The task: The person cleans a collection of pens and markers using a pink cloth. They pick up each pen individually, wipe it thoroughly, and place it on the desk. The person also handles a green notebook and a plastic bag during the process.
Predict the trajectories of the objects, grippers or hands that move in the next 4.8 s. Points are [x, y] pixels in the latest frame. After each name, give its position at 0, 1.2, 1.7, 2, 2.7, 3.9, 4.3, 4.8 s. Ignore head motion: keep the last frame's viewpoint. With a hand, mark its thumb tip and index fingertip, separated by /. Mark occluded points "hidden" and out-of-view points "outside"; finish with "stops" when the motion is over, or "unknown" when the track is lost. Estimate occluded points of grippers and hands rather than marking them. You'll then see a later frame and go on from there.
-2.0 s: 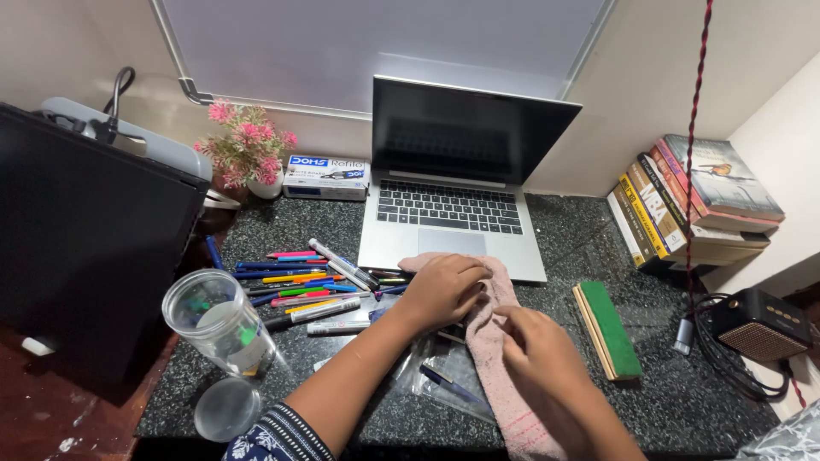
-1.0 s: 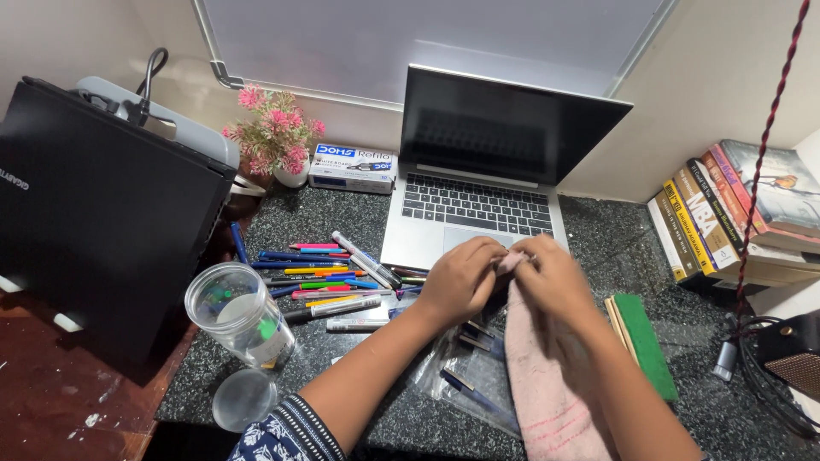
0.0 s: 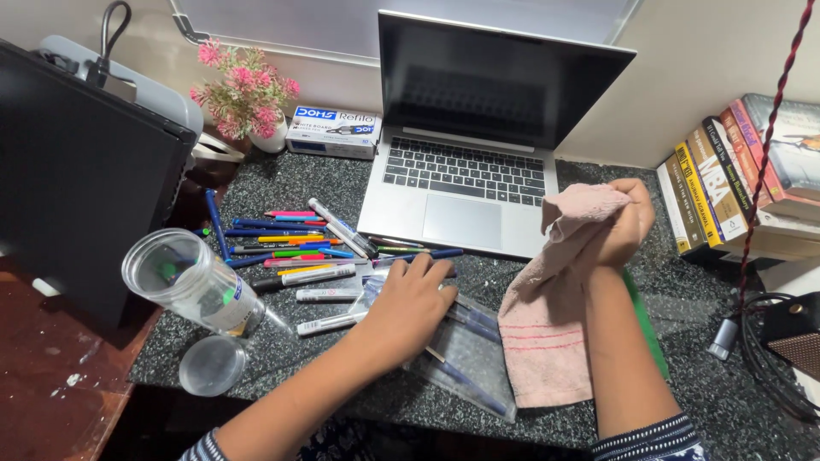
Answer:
pink cloth: [551, 301] [557, 312] [548, 319] stops
clear plastic pen bag: [459, 352] [475, 222] [460, 220] [499, 203] stops
dark blue pen: [471, 328] [479, 211] [471, 201] [351, 169] [353, 212] stops
dark blue pen: [474, 314] [480, 199] [465, 189] [506, 183] [499, 188] [403, 143] [354, 198] [350, 205]
dark blue pen: [468, 383] [478, 253] [481, 251] [509, 231] [503, 235] stops
dark blue pen: hidden [428, 284] [420, 280] [420, 273] [419, 272] [410, 272] [415, 270] [419, 270]
left hand: [435, 307]/[446, 292] [427, 194]/[431, 191] [402, 177]/[409, 171] [303, 131]/[315, 123] [342, 184]/[338, 172] [361, 138]/[365, 132] [338, 143]/[337, 142] [383, 162]/[380, 153]
right hand: [623, 200]/[608, 197] [574, 180]/[565, 180] [520, 192]/[510, 192] [550, 178]/[538, 175] [542, 181]/[531, 184] [550, 182]/[541, 185] [546, 183]/[537, 186] [544, 184]/[534, 189]

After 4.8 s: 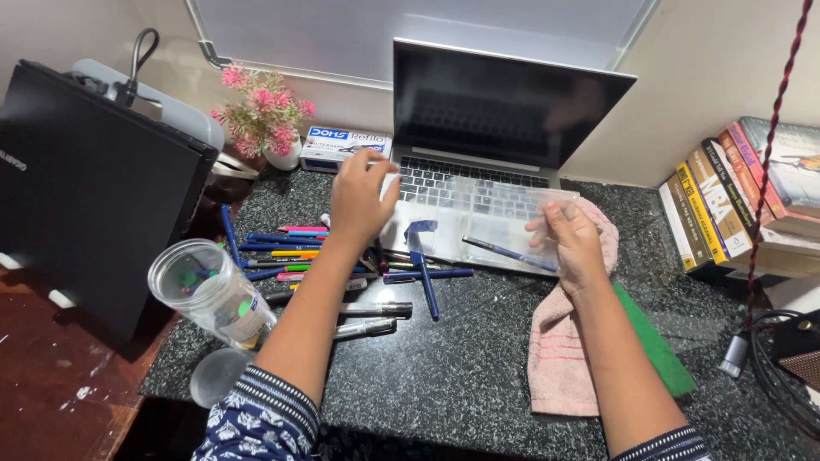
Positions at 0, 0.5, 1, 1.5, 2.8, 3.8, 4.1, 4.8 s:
clear plastic pen bag: [504, 227] [504, 222] [515, 209] [528, 206] [542, 213] [555, 193] [457, 316] [449, 337]
dark blue pen: [509, 254] [508, 255] [383, 184] [348, 211] stops
dark blue pen: [428, 287] [429, 293] [429, 258] [436, 244] hidden [370, 205] [330, 184] hidden
left hand: [397, 182]/[394, 173] [463, 244]/[459, 235] [377, 154]/[379, 158] [362, 184]/[351, 184] [469, 243]/[469, 235] [373, 152]/[384, 156] [345, 174]/[318, 144] [356, 199]/[338, 183]
right hand: [551, 206]/[542, 210] [553, 206]/[543, 210] [576, 199]/[567, 200] [597, 198]/[584, 200] [579, 203]/[552, 197] [628, 193]/[600, 184] [507, 239]/[493, 229] [593, 228]/[581, 219]

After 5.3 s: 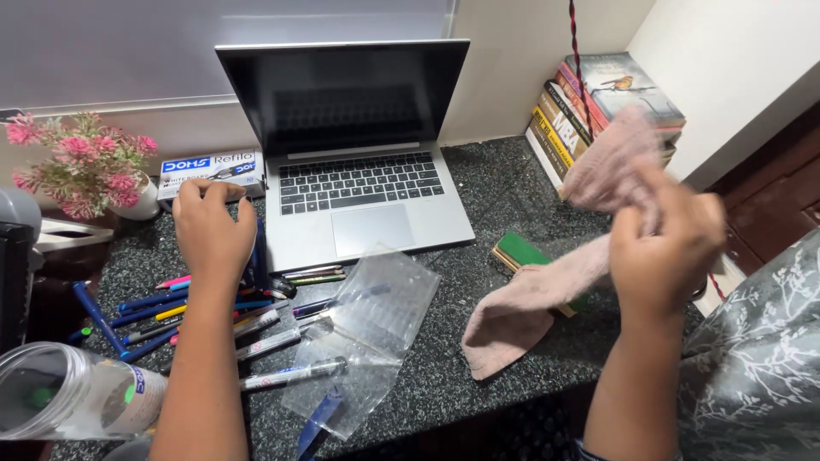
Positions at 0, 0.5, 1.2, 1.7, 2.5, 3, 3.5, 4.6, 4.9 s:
pink cloth: [570, 262] [494, 300] [338, 252] [335, 227] [341, 225] [356, 242] [380, 280] [379, 273] [384, 265]
green wooden whiteboard duster: [528, 262] [519, 238] [337, 204] [317, 201] [274, 193] [329, 197] [292, 205] outside outside
left hand: [244, 203]/[239, 198] [261, 192]/[264, 185] [333, 208]/[344, 181] [280, 177]/[311, 142] [218, 176]/[263, 149] [310, 193]/[353, 166] [211, 176]/[259, 148] [334, 203]/[350, 195] [339, 203]/[352, 199]
right hand: [638, 205]/[632, 167] [511, 253]/[533, 217] [347, 239]/[357, 179] [344, 256]/[351, 184] [380, 232]/[379, 205] [369, 237]/[360, 220] [400, 240]/[399, 232] outside outside

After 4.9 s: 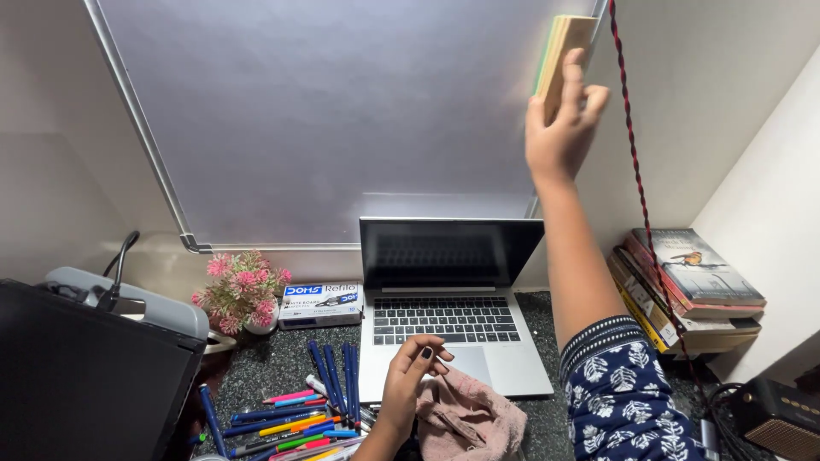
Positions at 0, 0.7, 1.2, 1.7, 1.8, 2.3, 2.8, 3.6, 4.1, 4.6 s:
pink cloth: [468, 417] [468, 414] [467, 414] [465, 423] [469, 430] [459, 445] [443, 428] [481, 386] [474, 385] [489, 378]
green wooden whiteboard duster: [564, 67] [558, 67] [569, 60] [491, 194] [469, 259] [436, 366] [386, 359] [449, 383] [414, 370] [435, 374]
left hand: [432, 351]/[441, 347] [435, 350]/[446, 349] [433, 349]/[446, 351] [430, 347]/[440, 349] [431, 349]/[439, 342] [423, 351]/[432, 337] [389, 336]/[388, 330] [446, 365]/[454, 352] [378, 340]/[423, 343] [405, 340]/[435, 317]
right hand: [538, 100]/[576, 50] [536, 107]/[563, 53] [553, 104]/[579, 47] [488, 218]/[506, 166] [476, 273]/[475, 231] [455, 376]/[440, 357] outside/[430, 428] [468, 399]/[473, 385] [489, 376]/[496, 340] [452, 401]/[439, 378]

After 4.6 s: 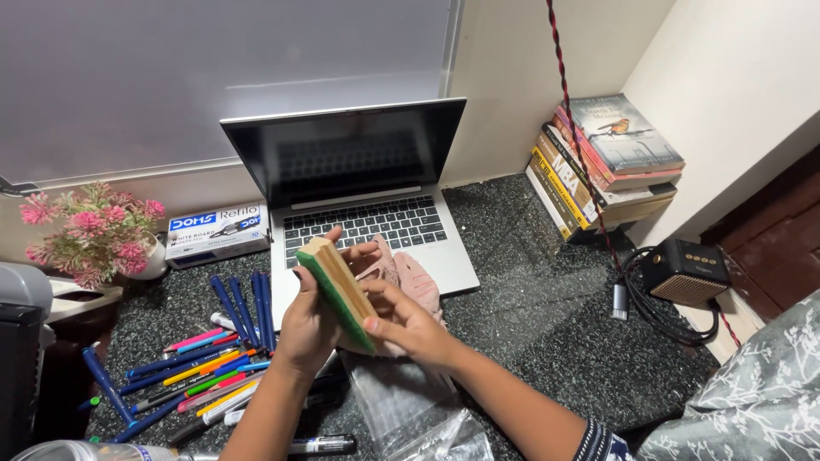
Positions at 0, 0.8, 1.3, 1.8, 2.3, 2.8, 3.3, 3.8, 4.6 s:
pink cloth: [407, 284] [408, 306] [405, 303] [406, 299] [406, 299] [407, 304] [383, 335] [349, 342] [366, 317]
green wooden whiteboard duster: [340, 295] [528, 214] [516, 201] [518, 199] [519, 203] [517, 202] [507, 210] stops
left hand: [293, 265]/[337, 230] [394, 302]/[409, 296] [401, 308]/[408, 303] [403, 310]/[405, 305] [401, 313]/[404, 306] [399, 316]/[404, 304] [355, 296]/[364, 276] outside outside
right hand: [367, 317]/[354, 294] [533, 230]/[545, 219] [520, 233]/[528, 206] [528, 229]/[532, 209] [538, 222]/[554, 213] [534, 225]/[549, 211] [498, 234]/[513, 210] [401, 350]/[388, 306] [413, 300]/[417, 285]

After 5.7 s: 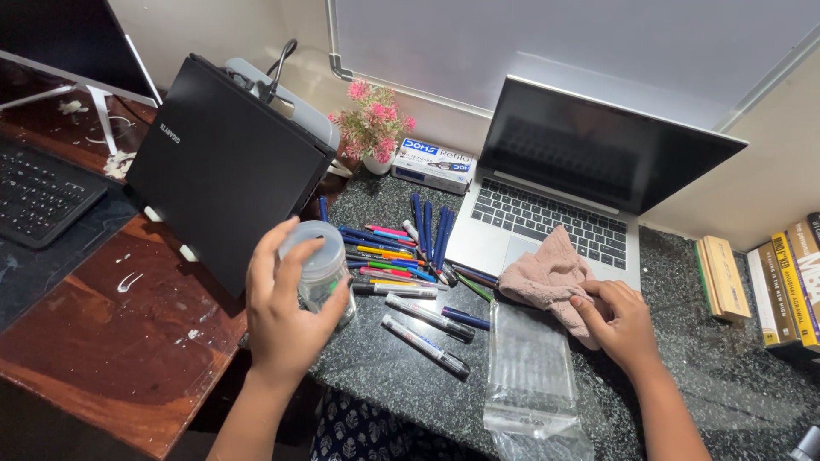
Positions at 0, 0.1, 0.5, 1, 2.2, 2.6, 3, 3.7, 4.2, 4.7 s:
pink cloth: [548, 279] [548, 278] [549, 279] [548, 276] [547, 276] [546, 278] [545, 277] [545, 278] [545, 279] [575, 280]
clear plastic jar: [323, 279] [323, 275] [370, 190] [387, 158] [381, 166] stops
round translucent jar lid: [311, 250] [312, 248] [365, 157] [385, 125] stops
dark blue pen: [323, 209] [323, 209] [323, 209] [323, 209] [346, 242] [351, 247] [351, 248] [345, 238] [358, 249] [369, 257]
blue pen with red end: hidden hidden hidden [294, 265] [294, 291] [307, 290] [317, 290] [306, 302] [325, 336] [337, 332]
left hand: [344, 282]/[319, 245] [346, 282]/[324, 243] [394, 193]/[375, 151] [404, 156]/[377, 107] [388, 297]/[363, 268] [349, 268]/[333, 237] [357, 253]/[313, 222] [401, 281]/[352, 244] [444, 320]/[408, 267] [389, 373]/[387, 344]
right hand: [573, 301]/[582, 291] [572, 302]/[581, 290] [574, 303]/[582, 291] [574, 302]/[580, 292] [574, 299]/[581, 288] [573, 300]/[580, 289] [573, 301]/[580, 290] [572, 301]/[580, 288] [572, 300]/[579, 288] [618, 286]/[620, 282]

